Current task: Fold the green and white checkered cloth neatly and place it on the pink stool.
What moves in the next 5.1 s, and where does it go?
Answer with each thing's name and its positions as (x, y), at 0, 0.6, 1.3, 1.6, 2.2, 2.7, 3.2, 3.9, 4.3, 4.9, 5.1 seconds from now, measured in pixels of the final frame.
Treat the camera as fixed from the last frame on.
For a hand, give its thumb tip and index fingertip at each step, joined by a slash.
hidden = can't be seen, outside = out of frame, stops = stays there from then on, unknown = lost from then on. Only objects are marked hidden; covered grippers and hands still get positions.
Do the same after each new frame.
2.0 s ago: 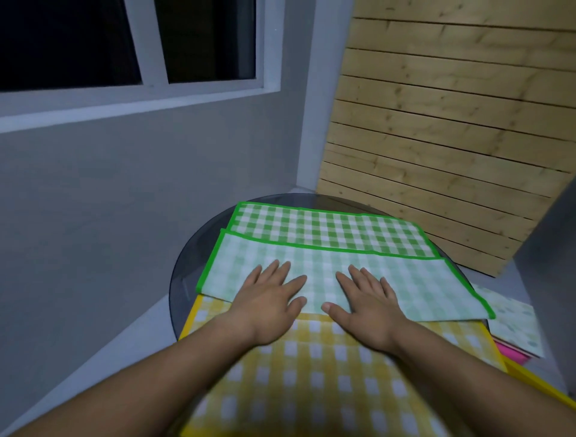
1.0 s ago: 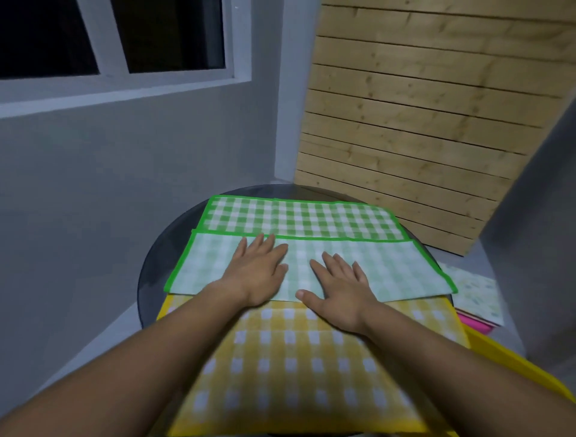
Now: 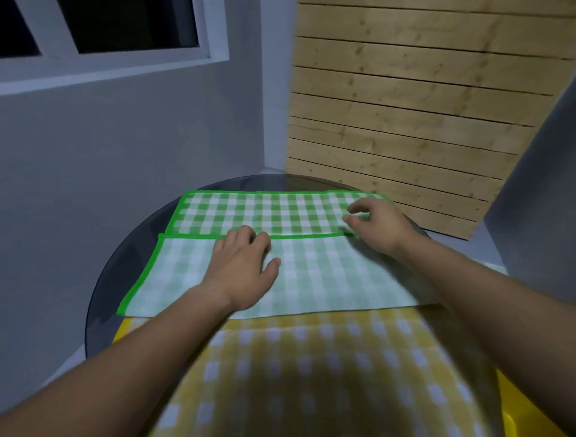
green and white checkered cloth: (284, 248) (277, 251) (286, 245) (294, 257) (301, 274) (295, 276) stops
left hand: (278, 256)/(267, 251) (276, 256)/(267, 246) (273, 254)/(266, 252) (282, 257)/(265, 259) (293, 319)/(295, 272) (290, 315)/(297, 281) (288, 317)/(296, 287) (282, 262)/(270, 233) (221, 250)/(192, 229) (275, 272)/(271, 240) (275, 272)/(271, 241)
right hand: (344, 214)/(347, 209) (310, 196)/(318, 187) (314, 182)/(316, 186) (337, 209)/(338, 213) (340, 315)/(345, 318) (343, 317)/(347, 321) (305, 258)/(300, 235) (302, 264)/(299, 238) (303, 263)/(300, 239) (306, 265)/(310, 237) (357, 256)/(364, 234)

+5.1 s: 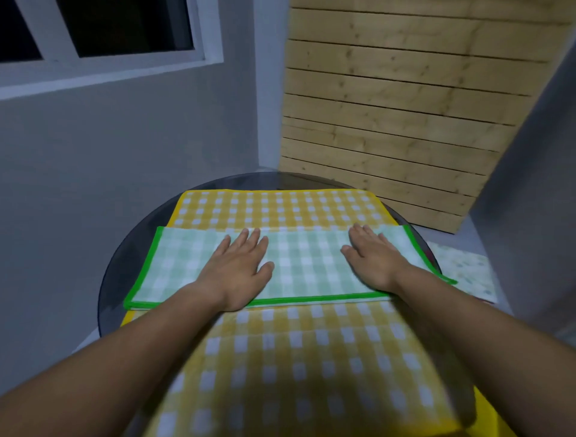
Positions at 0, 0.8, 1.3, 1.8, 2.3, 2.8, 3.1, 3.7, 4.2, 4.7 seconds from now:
green and white checkered cloth: (288, 264) (289, 264) (283, 276) (269, 290) (265, 302) (267, 307) (267, 307) (266, 303) (259, 279) (272, 243)
left hand: (270, 260)/(266, 232) (267, 244)/(261, 223) (251, 248)/(235, 249) (242, 281)/(227, 290) (270, 427)/(263, 388) outside/(269, 403) outside/(272, 407) (270, 418)/(258, 413) (261, 341)/(249, 333) (242, 242)/(246, 233)
right hand: (345, 245)/(352, 225) (302, 278)/(303, 266) (313, 270)/(322, 280) (293, 307)/(299, 308) (302, 433)/(301, 391) outside/(300, 412) outside/(302, 413) outside/(299, 403) (302, 334)/(304, 329) (294, 208)/(293, 210)

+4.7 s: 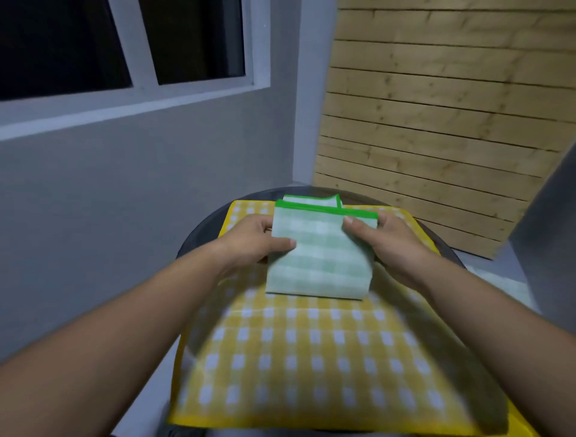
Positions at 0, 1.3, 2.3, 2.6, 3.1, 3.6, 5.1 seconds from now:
green and white checkered cloth: (320, 248) (326, 275) (331, 280) (329, 279) (329, 277) (328, 268) (325, 260)
left hand: (295, 245)/(298, 238) (318, 309)/(296, 300) (315, 335)/(318, 293) (326, 350)/(326, 312) (327, 336)/(318, 329) (326, 319)/(317, 310) (306, 272)/(293, 265)
right hand: (343, 219)/(340, 221) (350, 307)/(362, 289) (378, 330)/(387, 276) (360, 354)/(361, 327) (359, 346)/(365, 338) (368, 312)/(370, 316) (350, 273)/(356, 260)

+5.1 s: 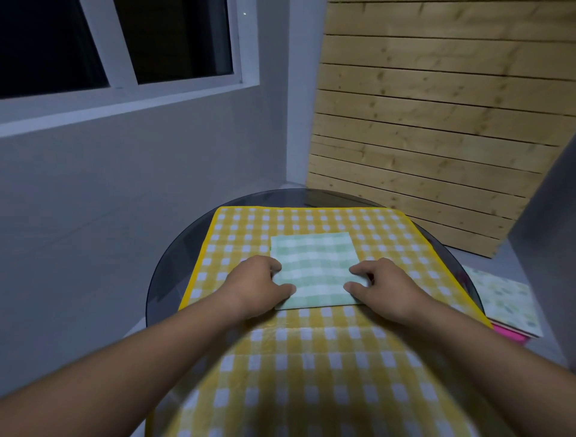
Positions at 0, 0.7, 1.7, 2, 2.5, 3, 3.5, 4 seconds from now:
green and white checkered cloth: (316, 269) (317, 269) (320, 270) (319, 270) (318, 265) (464, 260) (564, 253) (516, 276)
left hand: (294, 285)/(281, 277) (313, 292)/(305, 262) (298, 271)/(281, 243) (290, 265)/(269, 258) (285, 270)/(274, 261) (410, 255)/(409, 242) (521, 240)/(512, 237) (499, 271)/(474, 267)
right hand: (343, 284)/(349, 268) (332, 284)/(345, 258) (365, 265)/(363, 246) (354, 255)/(364, 251) (351, 264)/(360, 255) (514, 272)/(508, 268) outside (547, 284)/(546, 285)

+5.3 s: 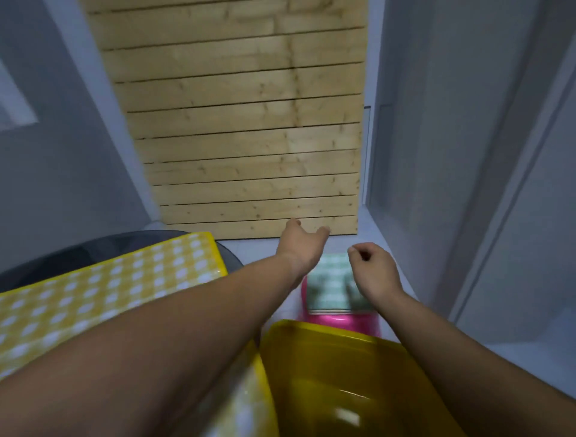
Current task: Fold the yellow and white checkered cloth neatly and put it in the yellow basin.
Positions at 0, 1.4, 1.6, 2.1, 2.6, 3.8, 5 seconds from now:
yellow and white checkered cloth: (117, 302) (158, 346) (154, 338) (144, 333) (132, 308) (178, 325) (179, 315)
left hand: (325, 223)/(298, 223) outside outside unknown
right hand: (351, 248)/(349, 249) outside outside outside outside (98, 320)/(117, 313) outside/(7, 385)

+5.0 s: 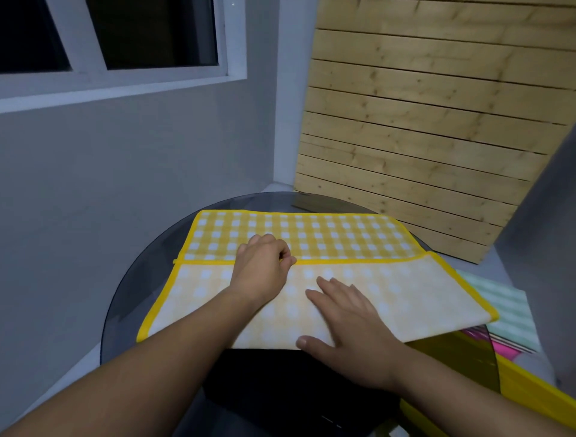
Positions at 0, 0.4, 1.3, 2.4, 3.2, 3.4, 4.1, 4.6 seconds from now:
yellow and white checkered cloth: (306, 272) (307, 273) (310, 278) (309, 276) (305, 275) (300, 275) (283, 277) (306, 266)
left hand: (293, 251)/(288, 260) (297, 255)/(289, 254) (264, 331)/(253, 289) (295, 307)/(294, 273) (303, 286)/(291, 280) (303, 285)/(290, 278) (301, 287)/(290, 270) (306, 286)/(286, 290)
right hand: (300, 336)/(307, 284) (299, 336)/(307, 284) (299, 341)/(305, 287) (310, 335)/(320, 281) (363, 262)/(365, 250) (328, 229)/(332, 222) (312, 212)/(322, 212) (334, 202)/(337, 202)

